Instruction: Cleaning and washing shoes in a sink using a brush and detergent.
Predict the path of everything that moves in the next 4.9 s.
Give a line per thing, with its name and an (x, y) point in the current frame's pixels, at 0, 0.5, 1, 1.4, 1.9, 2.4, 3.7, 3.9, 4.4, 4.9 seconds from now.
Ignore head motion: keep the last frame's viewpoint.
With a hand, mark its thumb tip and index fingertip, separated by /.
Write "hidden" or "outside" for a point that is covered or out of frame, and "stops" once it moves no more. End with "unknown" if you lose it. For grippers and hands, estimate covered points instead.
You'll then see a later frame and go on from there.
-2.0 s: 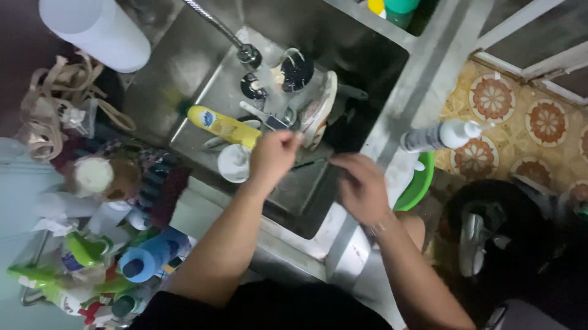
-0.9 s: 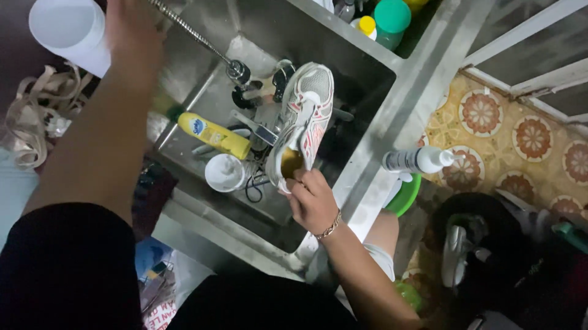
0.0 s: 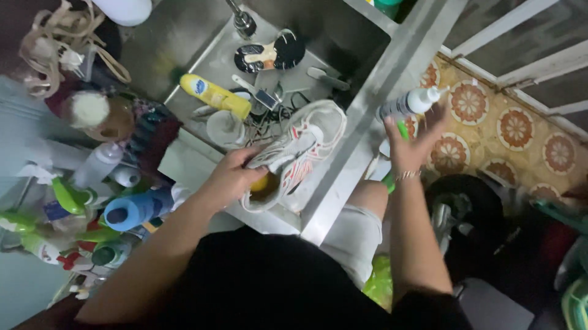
white mesh sneaker with red accents: (294, 154) (293, 173) (296, 175) (294, 172) (230, 174) (221, 163) (226, 163) (224, 172) (226, 157) (228, 155)
white squeeze bottle with nozzle: (410, 104) (394, 134) (370, 142) (384, 136) (409, 83) (280, 77) (280, 77) (280, 77) (293, 80) (307, 56)
white scrub brush with blue bristles: (262, 96) (262, 96) (262, 96) (262, 96) (262, 96) (262, 96) (359, 35) (313, 43) (336, 81) (332, 67)
left hand: (266, 166)/(271, 148) (266, 188)/(274, 170) (270, 189)/(278, 173) (267, 187)/(272, 170) (198, 189)/(208, 169) (181, 189)/(173, 172) (241, 156)/(262, 155) (244, 161)/(266, 165) (249, 156)/(260, 152) (245, 153)/(258, 151)
right hand: (388, 120)/(444, 105) (401, 138)/(418, 111) (393, 148)/(381, 123) (398, 149)/(395, 119) (384, 88)/(413, 73) (289, 115)/(293, 99) (366, 27)/(374, 16) (298, 57)/(310, 53) (307, 67)/(314, 68) (314, 71)/(324, 64)

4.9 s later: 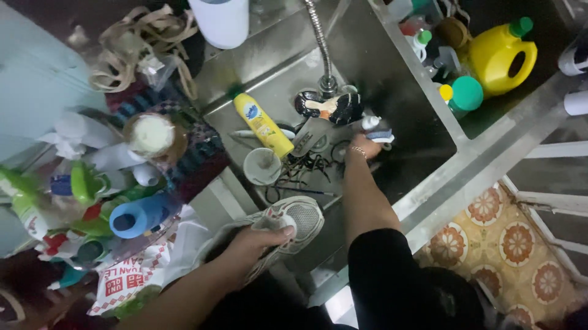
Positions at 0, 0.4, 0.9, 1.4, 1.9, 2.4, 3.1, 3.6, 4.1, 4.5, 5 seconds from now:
white mesh sneaker with red accents: (273, 231) (274, 232) (259, 234) (272, 239) (326, 268) (335, 254) (334, 251) (334, 254) (336, 255) (334, 256) (323, 247)
white scrub brush with blue bristles: (379, 137) (376, 119) (141, 138) (292, 140) (381, 275) (385, 249) (363, 258) (361, 246) (380, 251) (353, 268) (365, 254)
left hand: (289, 230)/(297, 225) (300, 233)/(308, 235) (290, 220)/(298, 216) (259, 206)/(283, 220) (326, 232)/(352, 245) (331, 217)/(362, 231) (347, 233)/(360, 243) (341, 226)/(355, 231) (341, 222)/(356, 231) (342, 220)/(356, 230) (334, 253)/(341, 258)
right hand: (361, 133)/(373, 130) (349, 130)/(377, 115) (168, 144)/(147, 130) (310, 169)/(307, 166) (378, 292)/(389, 271) (383, 265)/(390, 244) (361, 275)/(367, 256) (364, 280)/(364, 253) (380, 271)/(389, 253) (366, 280)/(365, 279) (366, 271)/(382, 276)

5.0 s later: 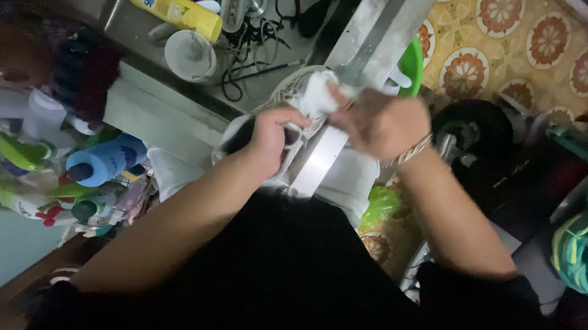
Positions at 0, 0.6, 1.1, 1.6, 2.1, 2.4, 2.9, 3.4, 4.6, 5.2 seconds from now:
white mesh sneaker with red accents: (283, 115) (257, 111) (264, 124) (267, 128) (269, 129) (266, 124) (266, 122) (270, 115) (280, 108) (270, 112)
white scrub brush with blue bristles: (321, 94) (311, 109) (333, 95) (356, 89) (316, 115) (321, 112) (315, 111) (315, 99) (336, 75) (300, 98)
left hand: (297, 116)/(308, 118) (315, 152)/(313, 141) (317, 164)/(307, 139) (320, 167)/(317, 142) (319, 170)/(316, 138) (322, 162)/(316, 137) (317, 166)/(328, 130) (303, 144)/(315, 139) (272, 103)/(295, 95) (227, 74)/(290, 71)
right hand: (330, 115)/(352, 114) (320, 130)/(318, 104) (340, 118)/(345, 101) (348, 124)/(346, 114) (342, 138)/(339, 130) (337, 129)/(340, 125) (328, 125)/(329, 111) (328, 123)/(322, 117) (341, 97)/(344, 70) (312, 122)/(315, 98)

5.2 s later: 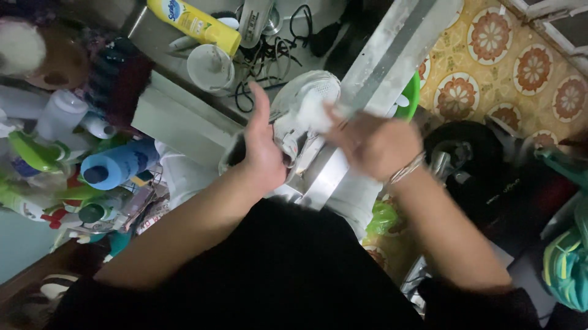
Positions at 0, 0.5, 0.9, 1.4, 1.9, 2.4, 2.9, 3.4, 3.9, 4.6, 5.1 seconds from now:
white mesh sneaker with red accents: (289, 124) (288, 127) (300, 125) (316, 117) (313, 116) (313, 120) (320, 121) stops
white scrub brush with blue bristles: (317, 112) (346, 90) (337, 120) (312, 142) (342, 101) (367, 82) (373, 90) (382, 94) (342, 109) (372, 101) (362, 107)
left hand: (253, 86)/(310, 87) (301, 117)/(317, 105) (276, 110)/(310, 108) (282, 104)/(322, 109) (270, 81)/(335, 90) (288, 88)/(331, 93) (317, 91)/(352, 95) (316, 96)/(352, 101) (316, 97)/(356, 103) (317, 95)/(357, 101) (316, 92)/(358, 99)
right hand: (326, 135)/(331, 113) (352, 113)/(352, 86) (341, 144)/(344, 114) (328, 164)/(323, 140) (350, 123)/(359, 117) (365, 116)/(363, 96) (380, 111)/(379, 88) (393, 115)/(387, 89) (372, 124)/(375, 120) (391, 125)/(390, 119) (375, 122)/(370, 108)

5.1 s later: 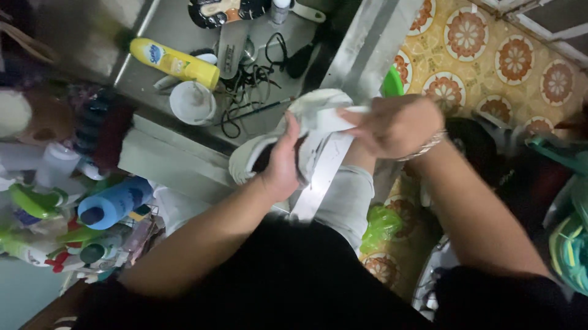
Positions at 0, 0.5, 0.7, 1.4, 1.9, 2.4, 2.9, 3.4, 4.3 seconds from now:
white mesh sneaker with red accents: (296, 138) (297, 137) (296, 137) (291, 136) (291, 135) (290, 136) (292, 135) (290, 131) (379, 35)
white scrub brush with blue bristles: (334, 119) (368, 108) (340, 118) (338, 116) (317, 136) (328, 131) (341, 112) (350, 103) (409, 72)
left hand: (288, 111)/(331, 112) (280, 109)/(332, 113) (281, 109)/(333, 113) (273, 107)/(328, 113) (273, 107)/(321, 110) (269, 105)/(321, 110) (266, 102)/(322, 109) (278, 108)/(325, 109) (332, 16)/(387, 31)
right hand: (349, 132)/(342, 119) (377, 124)/(375, 103) (351, 131)/(347, 111) (348, 131)/(343, 120) (328, 152)/(324, 134) (336, 147)/(335, 130) (348, 134)/(349, 115) (356, 136)/(359, 105) (360, 100)/(387, 72)

